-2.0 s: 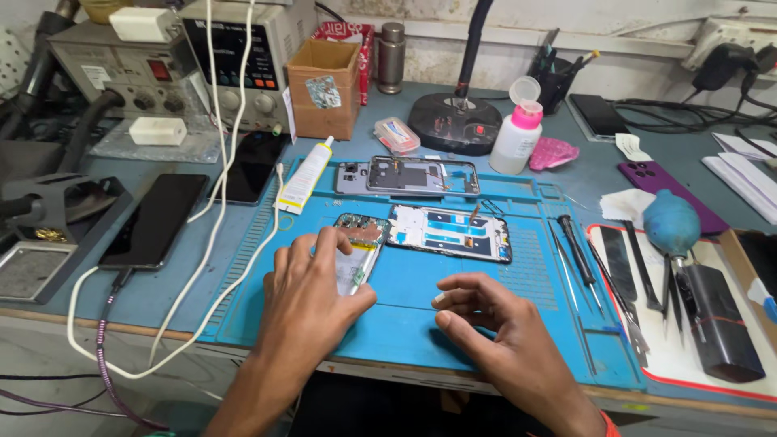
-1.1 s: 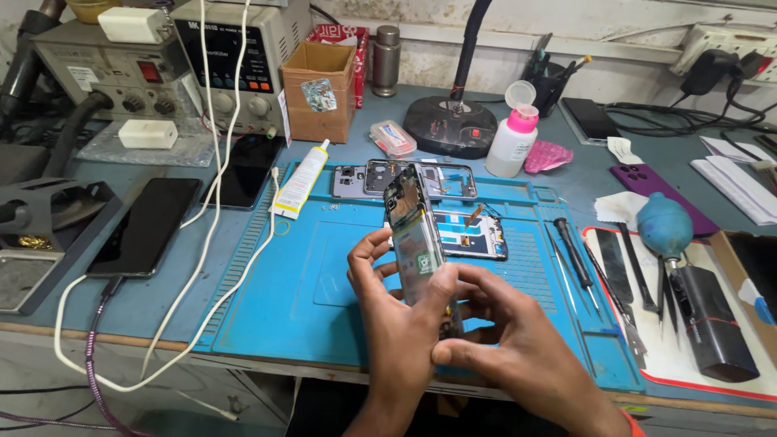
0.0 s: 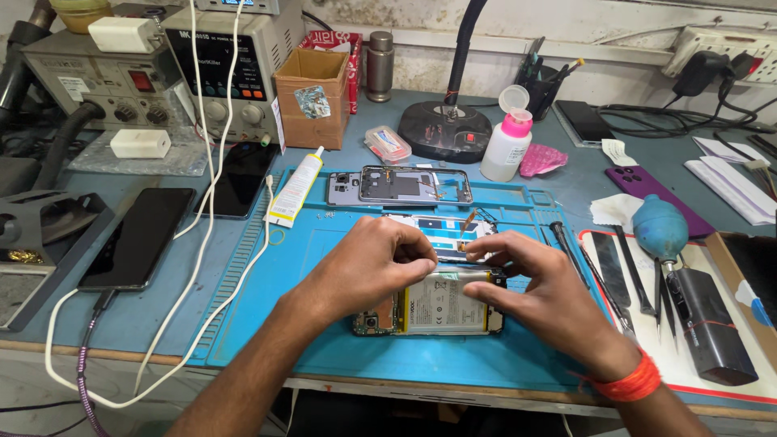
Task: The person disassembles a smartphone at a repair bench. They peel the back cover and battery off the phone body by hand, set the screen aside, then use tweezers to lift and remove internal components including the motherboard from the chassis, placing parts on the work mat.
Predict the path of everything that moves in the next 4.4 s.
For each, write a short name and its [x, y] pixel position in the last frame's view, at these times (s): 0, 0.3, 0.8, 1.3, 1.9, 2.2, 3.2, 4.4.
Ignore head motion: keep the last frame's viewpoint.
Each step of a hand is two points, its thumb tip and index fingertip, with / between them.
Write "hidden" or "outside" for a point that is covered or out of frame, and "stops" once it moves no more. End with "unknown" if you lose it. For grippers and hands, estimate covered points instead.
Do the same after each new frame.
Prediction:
opened phone chassis with motherboard: [427, 303] [423, 307] [424, 310] [429, 325] [433, 328] [427, 334] [423, 333] [435, 318]
silver phone battery with yellow edges: [447, 302] [441, 307] [436, 313] [437, 327] [441, 331] [435, 336] [429, 339] [444, 321]
left hand: [431, 267]/[431, 259] [426, 271]/[436, 263] [424, 276]/[435, 269] [432, 302]/[443, 295] [430, 297]/[443, 282] [432, 306]/[441, 295] [427, 306]/[431, 304] [431, 296]/[434, 292]
right hand: [468, 295]/[468, 257] [454, 283]/[457, 272] [463, 308]/[458, 298] [473, 329]/[468, 322] [462, 331]/[456, 283] [463, 332]/[458, 322] [453, 341]/[460, 343] [598, 284]/[608, 279]

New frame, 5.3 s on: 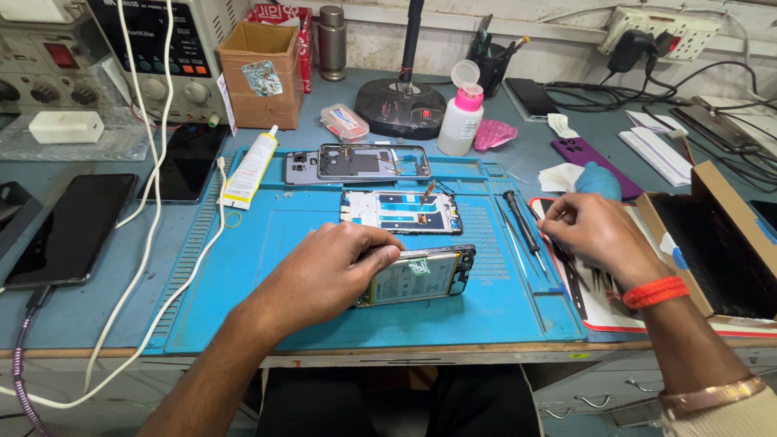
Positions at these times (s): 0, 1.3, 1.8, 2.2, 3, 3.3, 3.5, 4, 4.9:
opened phone chassis with motherboard: [403, 277] [362, 277] [361, 277] [364, 276] [367, 275] [373, 276] [375, 276] [384, 280] [393, 282]
silver phone battery with yellow edges: [412, 279] [358, 259] [355, 259] [360, 257] [363, 258] [370, 260] [373, 259] [385, 264] [395, 265]
left hand: [394, 253]/[399, 252] [304, 243]/[366, 227] [307, 244]/[365, 226] [312, 241]/[377, 230] [316, 245]/[377, 230] [330, 247]/[378, 227] [334, 246]/[380, 225] [353, 251]/[390, 226] [379, 257]/[376, 206]
right hand: [543, 227]/[554, 223] [401, 280]/[395, 274] [392, 278]/[391, 276] [394, 278]/[396, 276] [399, 282]/[395, 277] [403, 282]/[399, 276] [405, 283]/[401, 275] [402, 292]/[409, 282] [412, 292]/[427, 285]

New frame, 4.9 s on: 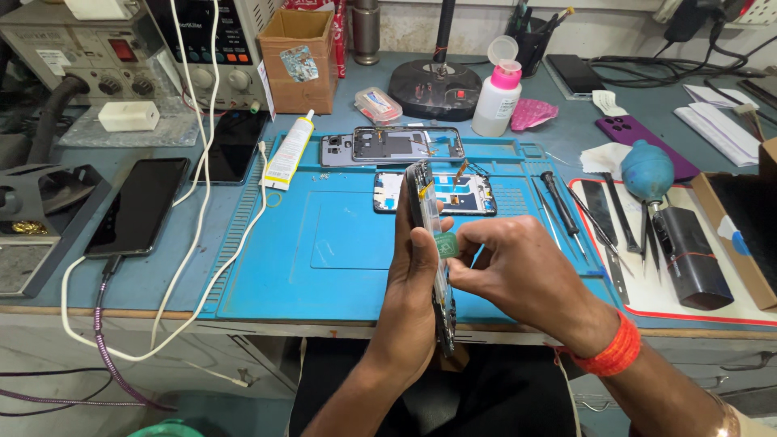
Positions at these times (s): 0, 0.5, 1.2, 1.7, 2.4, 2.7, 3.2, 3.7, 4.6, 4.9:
left hand: [419, 230]/[415, 183] [402, 229]/[426, 198] [398, 231]/[425, 196] [396, 227]/[423, 195] [424, 245]/[414, 185] [415, 236]/[424, 184] [399, 237]/[416, 193] [399, 236]/[418, 192] [402, 240]/[419, 194] [398, 237]/[426, 198]
right hand: [449, 266]/[464, 261] [453, 267]/[448, 257] [455, 261]/[449, 253] [449, 261]/[446, 249] [454, 275]/[470, 267] [459, 267]/[466, 263] [452, 263]/[450, 253] [451, 271]/[447, 256] [451, 262]/[458, 267] [454, 267]/[448, 256]

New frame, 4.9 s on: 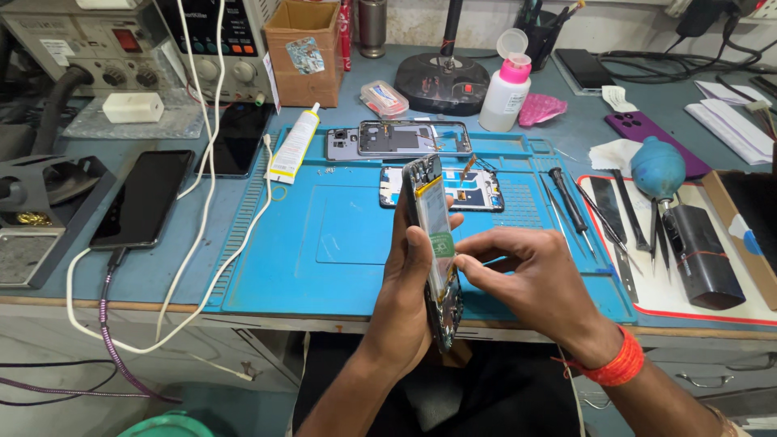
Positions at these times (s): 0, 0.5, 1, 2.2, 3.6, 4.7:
left hand: [408, 231]/[435, 192] [429, 236]/[433, 180] [418, 238]/[436, 190] [422, 240]/[427, 182] [427, 239]/[430, 184] [413, 238]/[439, 200]
right hand: [462, 262]/[456, 251] [464, 262]/[482, 265] [457, 256]/[460, 251] [449, 240]/[464, 247] [460, 232]/[467, 236] [471, 215]/[467, 215]

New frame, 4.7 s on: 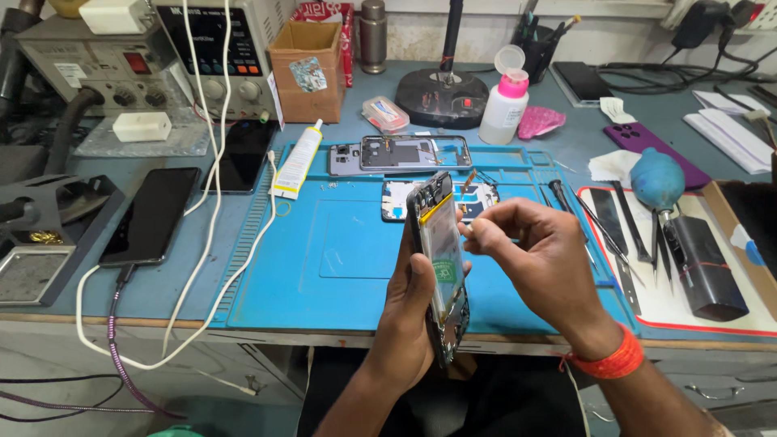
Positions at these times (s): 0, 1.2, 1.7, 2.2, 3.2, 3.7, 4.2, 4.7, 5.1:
opened phone chassis with motherboard: [441, 266] [441, 262] [443, 258] [443, 255] [445, 261] [450, 266] [453, 266] [432, 263] [422, 260]
silver phone battery with yellow edges: [443, 251] [443, 248] [444, 244] [445, 241] [447, 247] [454, 254] [457, 254] [431, 251] [421, 248]
left hand: [418, 254]/[442, 216] [409, 248]/[446, 217] [194, 190]/[140, 138] [203, 188]/[134, 136] [400, 209]/[443, 166] [416, 226]/[452, 175] [417, 226]/[449, 174] [374, 213]/[421, 169] [357, 213]/[405, 170]
right hand: [474, 230]/[470, 230] [465, 226]/[466, 229] [472, 225]/[476, 229] [472, 224]/[478, 229] [468, 225]/[472, 229] [475, 222]/[481, 229] [474, 218]/[482, 227] [464, 237]/[457, 234] [491, 226]/[476, 208]

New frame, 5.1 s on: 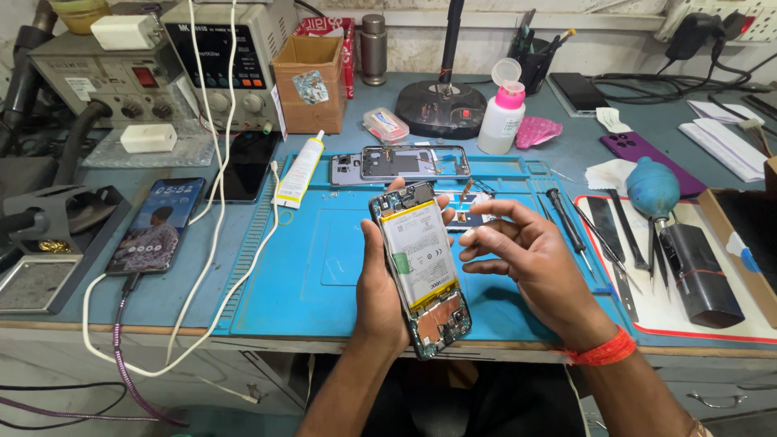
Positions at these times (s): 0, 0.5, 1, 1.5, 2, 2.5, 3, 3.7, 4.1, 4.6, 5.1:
opened phone chassis with motherboard: [420, 266] [419, 265] [432, 269] [423, 267] [434, 268] [444, 280] [445, 281] [445, 281] [443, 281] [409, 271] [407, 280]
silver phone battery with yellow edges: [419, 254] [418, 253] [431, 244] [424, 234] [434, 244] [446, 267] [451, 267] [455, 268] [455, 266] [612, 204] [504, 261]
left hand: [357, 220]/[403, 179] [358, 219]/[401, 179] [380, 223]/[414, 177] [412, 240]/[409, 177] [418, 223]/[399, 166] [441, 231]/[439, 202] [443, 233]/[441, 206] [442, 237]/[440, 211] [436, 241]/[438, 215] [382, 210]/[401, 185] [430, 226]/[427, 199]
right hand: [486, 233]/[473, 215] [495, 227]/[483, 201] [441, 258]/[437, 262] [417, 274]/[415, 274] [430, 252]/[441, 273] [456, 238]/[455, 266] [465, 239]/[461, 260] [471, 240]/[467, 263] [472, 240]/[462, 258] [585, 191]/[574, 204] [524, 220]/[527, 250]

